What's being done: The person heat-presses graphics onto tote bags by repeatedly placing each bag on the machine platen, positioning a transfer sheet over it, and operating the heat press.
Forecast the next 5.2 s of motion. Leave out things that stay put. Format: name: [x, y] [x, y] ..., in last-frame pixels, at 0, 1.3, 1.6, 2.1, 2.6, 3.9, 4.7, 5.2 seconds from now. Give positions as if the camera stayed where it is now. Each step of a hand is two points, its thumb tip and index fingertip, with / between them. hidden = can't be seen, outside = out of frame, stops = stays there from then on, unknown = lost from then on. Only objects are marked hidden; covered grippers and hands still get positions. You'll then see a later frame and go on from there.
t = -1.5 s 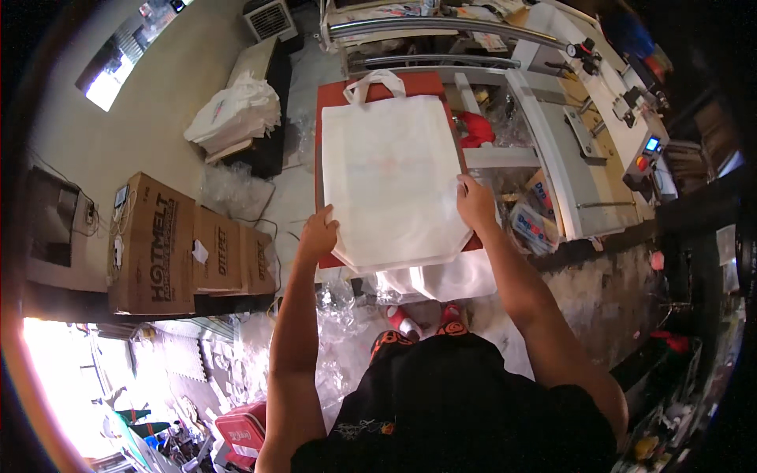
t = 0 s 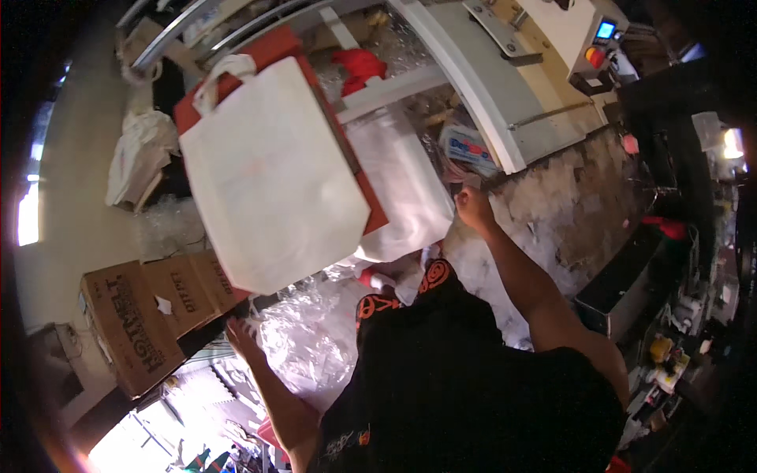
DepEd logo transfer sheet: [468, 148] [451, 141] [456, 266] [249, 185] [251, 170] [245, 172] stops
sliding heat press head: [526, 53] [526, 53] [526, 53] [526, 53] [526, 53] [526, 53] [520, 21] [422, 42]
left hand: [235, 328]/[233, 321] [401, 317]/[391, 309] [428, 277]/[414, 259] [226, 206]/[226, 207] [223, 214]/[207, 202] [226, 224]/[214, 208] [276, 349]/[276, 349] [325, 329]/[325, 328]
right hand: [453, 193]/[458, 195] [472, 139]/[474, 136] [458, 236]/[453, 234] [307, 151]/[307, 121] [303, 166]/[298, 144] [299, 159]/[298, 134] [567, 84]/[579, 77] [484, 116]/[495, 96]

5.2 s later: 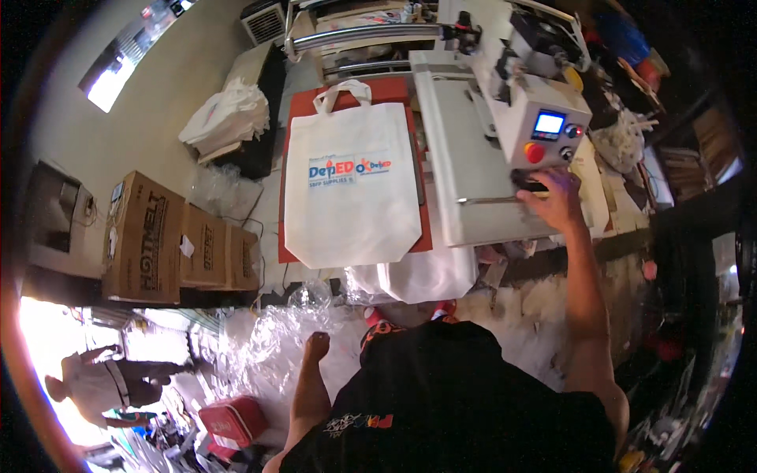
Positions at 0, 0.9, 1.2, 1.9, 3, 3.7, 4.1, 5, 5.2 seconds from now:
white tote bag: hidden hidden hidden hidden [458, 234] [436, 249] [470, 271] [612, 76] [549, 110]
DepEd logo transfer sheet: hidden [577, 179] [577, 179] [562, 159] hidden hidden hidden hidden hidden
sliding heat press head: [503, 130] [342, 147] [358, 132] stops
left hand: [328, 338]/[328, 338] [409, 409]/[412, 408] [427, 424]/[428, 422] [462, 366]/[457, 365] [466, 393]/[465, 394] [408, 405]/[408, 406] [427, 327]/[429, 326] [645, 67]/[625, 42] [551, 135]/[544, 133]
right hand: [527, 192]/[538, 181] [372, 213]/[360, 186] [479, 226]/[478, 204] [582, 157]/[584, 151] [506, 273]/[503, 270] [476, 257]/[480, 256] [510, 262]/[502, 257] [706, 126]/[687, 106] [623, 132]/[615, 129]

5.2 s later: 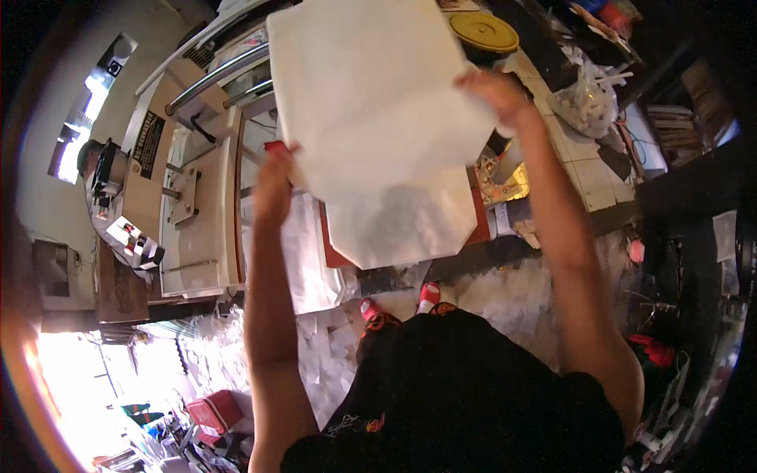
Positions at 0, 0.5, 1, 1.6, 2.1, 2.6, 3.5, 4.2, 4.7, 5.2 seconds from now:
white tote bag: [376, 95] [402, 177] stops
DepEd logo transfer sheet: hidden hidden hidden hidden hidden hidden [414, 261] [404, 153] stops
left hand: [295, 153]/[306, 146] [338, 227]/[335, 215] [340, 229]/[331, 219] [341, 226]/[334, 218] [313, 351]/[308, 345] [315, 420]/[314, 419] [354, 269]/[353, 263] [363, 178]/[352, 163] [366, 188]/[358, 171] [366, 188]/[358, 172]
right hand: [481, 92]/[471, 91] [474, 193]/[473, 186] [478, 199]/[487, 193] [478, 197]/[483, 193] [476, 257]/[475, 257] [435, 236]/[442, 234] [467, 238]/[470, 224] [447, 162]/[455, 145] [442, 173]/[448, 154] [442, 174]/[448, 155]

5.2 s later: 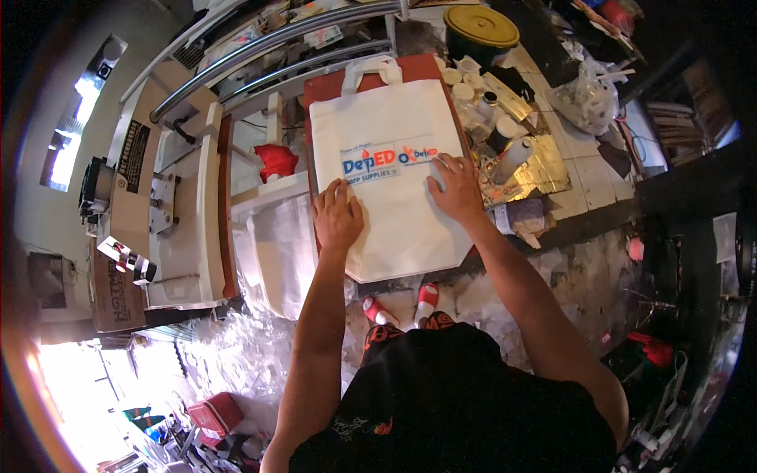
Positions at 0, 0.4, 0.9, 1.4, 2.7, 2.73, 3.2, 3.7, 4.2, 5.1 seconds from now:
DepEd logo transfer sheet: hidden hidden hidden hidden [186, 229] [186, 229] [186, 229] [186, 229] [198, 219] [292, 334]
sliding heat press head: [160, 201] [160, 201] [157, 221] [161, 199] [359, 150] [362, 149] [392, 131] [374, 137] stops
left hand: [353, 200]/[344, 182] [336, 202]/[326, 184] [155, 281]/[139, 277] [169, 262]/[159, 266] [348, 274]/[349, 252] [340, 285]/[340, 266] [304, 403]/[302, 401] [297, 422]/[302, 425] [274, 419]/[278, 420] [262, 414]/[267, 416]
right hand: [433, 181]/[439, 161] [432, 179]/[437, 158] [437, 176]/[446, 155] [439, 175]/[447, 155] [416, 224]/[413, 202] [403, 234]/[400, 213] [387, 207]/[408, 198] [240, 231]/[229, 225] [220, 192]/[223, 181] [324, 336]/[327, 330]

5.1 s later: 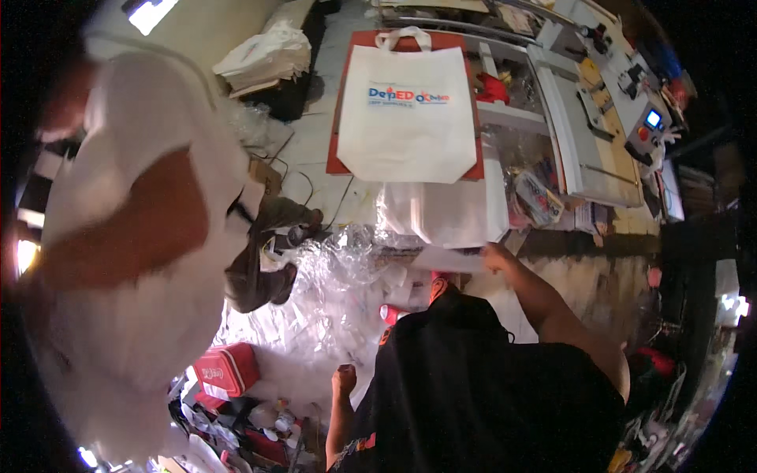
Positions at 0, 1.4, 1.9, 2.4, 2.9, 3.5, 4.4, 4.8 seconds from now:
white tote bag: [455, 210] [453, 252] [455, 274] outside [407, 113] stops
left hand: [352, 366]/[353, 370] [383, 321]/[387, 318] [369, 256]/[366, 244] outside [353, 127]/[353, 120] [341, 150]/[330, 137] [361, 194]/[346, 149] [362, 190]/[346, 150]
right hand: [485, 266]/[486, 261] [501, 234]/[500, 230] [520, 222]/[517, 199] [623, 19]/[619, 13] [465, 129]/[464, 121] [471, 148]/[483, 144] [447, 199]/[452, 168] [447, 192]/[453, 167]

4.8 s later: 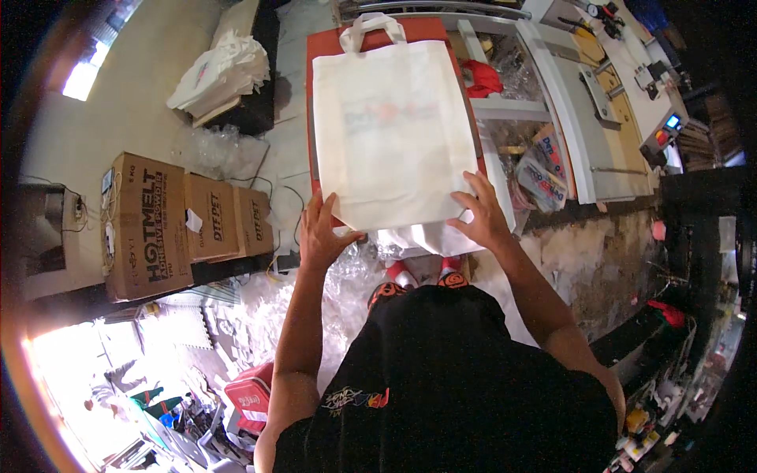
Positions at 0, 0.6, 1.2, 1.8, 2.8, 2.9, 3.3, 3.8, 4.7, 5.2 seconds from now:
DepEd logo transfer sheet: hidden hidden hidden hidden hidden hidden hidden [494, 257] [504, 174] [598, 215]
left hand: [359, 235]/[332, 194] [329, 192]/[318, 180] [331, 193]/[319, 179] [330, 191]/[320, 179] [368, 337]/[357, 331] [387, 345]/[378, 341] [418, 336]/[411, 330] [483, 286]/[470, 260] [386, 198]/[380, 183] [533, 199]/[533, 191]
right hand: [453, 222]/[457, 194] [466, 169]/[478, 159] [470, 169]/[480, 162] [468, 172]/[478, 160] [546, 207]/[551, 203] [544, 196]/[548, 193] [537, 172]/[539, 169] [524, 250]/[522, 245] [534, 204]/[540, 185] [649, 270]/[646, 261]

